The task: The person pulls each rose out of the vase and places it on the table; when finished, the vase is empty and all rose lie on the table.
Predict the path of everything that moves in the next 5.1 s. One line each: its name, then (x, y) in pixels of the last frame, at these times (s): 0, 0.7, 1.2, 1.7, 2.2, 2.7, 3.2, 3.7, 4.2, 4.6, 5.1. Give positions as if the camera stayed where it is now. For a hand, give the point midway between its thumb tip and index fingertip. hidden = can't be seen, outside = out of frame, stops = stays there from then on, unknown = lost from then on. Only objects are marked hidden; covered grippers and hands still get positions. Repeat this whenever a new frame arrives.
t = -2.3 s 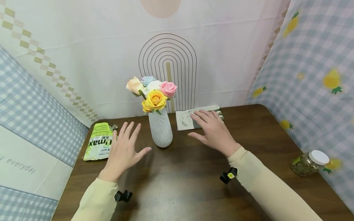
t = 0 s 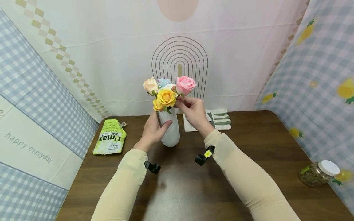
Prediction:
pink rose: (186, 85) (206, 87) (221, 86) (253, 81) (283, 97) (251, 110) (254, 126) (252, 128) (250, 130) (251, 130) (256, 131)
right hand: (177, 100) (186, 98) (197, 95) (223, 88) (256, 106) (255, 127) (260, 140) (259, 142) (258, 143) (259, 143) (255, 143)

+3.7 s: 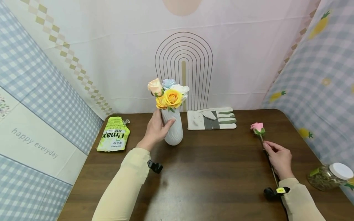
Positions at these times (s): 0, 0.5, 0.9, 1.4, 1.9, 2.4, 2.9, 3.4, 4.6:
right hand: (266, 143) (264, 144) (265, 144) (261, 143) (244, 141) (209, 132) (182, 116) (175, 110) (173, 103)

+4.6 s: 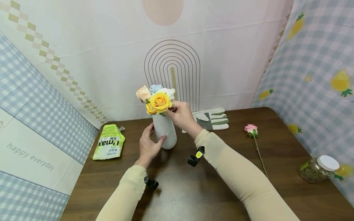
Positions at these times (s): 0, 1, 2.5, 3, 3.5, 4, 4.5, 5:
large yellow rose: (160, 102) (168, 97) (220, 79) (263, 84) (257, 100) (239, 112) (241, 127) (239, 130)
right hand: (163, 108) (163, 105) (200, 87) (238, 91) (241, 112) (243, 123) (244, 137) (244, 144)

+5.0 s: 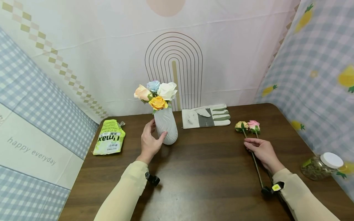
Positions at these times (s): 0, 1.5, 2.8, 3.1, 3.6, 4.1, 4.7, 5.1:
right hand: (246, 141) (246, 144) (230, 129) (197, 117) (170, 104) (167, 100) (165, 99) (168, 95)

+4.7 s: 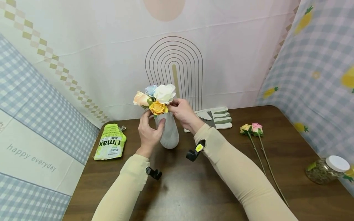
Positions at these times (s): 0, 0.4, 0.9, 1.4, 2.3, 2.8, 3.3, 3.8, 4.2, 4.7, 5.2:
white rose: (165, 93) (171, 90) (179, 89) (175, 87) (182, 83) (192, 84) (206, 82) (204, 82) (207, 85) (205, 79) (215, 83)
right hand: (166, 103) (169, 99) (172, 101) (171, 102) (170, 104) (172, 100) (181, 94) (180, 93) (181, 94) (182, 93) (187, 91)

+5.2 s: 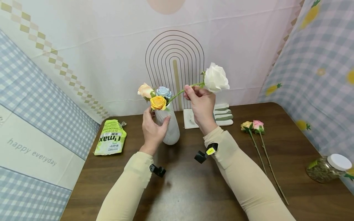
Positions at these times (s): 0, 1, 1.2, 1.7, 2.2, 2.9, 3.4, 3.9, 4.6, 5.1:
white rose: (216, 79) (238, 84) (232, 99) (234, 123) (235, 125) stops
right hand: (188, 87) (238, 103) (238, 115) (240, 137) (241, 141) (241, 140) (226, 125) (177, 112) (162, 109) (161, 102)

